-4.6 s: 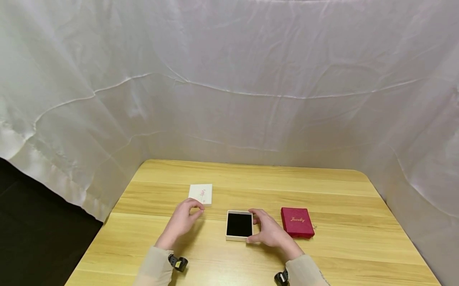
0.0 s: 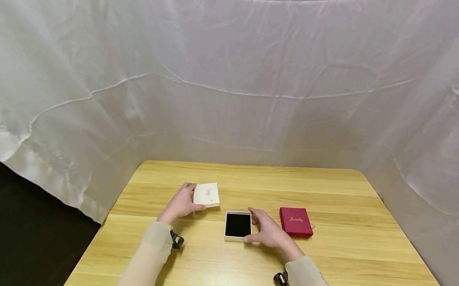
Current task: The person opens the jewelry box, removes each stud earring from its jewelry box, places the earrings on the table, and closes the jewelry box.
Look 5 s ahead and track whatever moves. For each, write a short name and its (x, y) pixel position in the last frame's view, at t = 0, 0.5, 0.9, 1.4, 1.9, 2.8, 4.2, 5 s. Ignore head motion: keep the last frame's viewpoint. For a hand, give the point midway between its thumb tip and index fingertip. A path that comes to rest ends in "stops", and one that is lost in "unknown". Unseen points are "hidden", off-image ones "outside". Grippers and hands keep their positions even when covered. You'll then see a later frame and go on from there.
white jewelry box lid with pink print: (207, 195) (219, 200) (230, 208) (236, 215) (238, 219) (238, 222) (238, 224) (233, 223)
white jewelry box base with black lining: (238, 226) (238, 226) (238, 226) (238, 226) (238, 226) (238, 226) (238, 226) (233, 236)
left hand: (202, 196) (215, 201) (225, 208) (230, 214) (231, 219) (231, 222) (232, 221) (226, 218)
right hand: (247, 223) (247, 214) (244, 209) (247, 215) (249, 219) (250, 222) (249, 223) (244, 219)

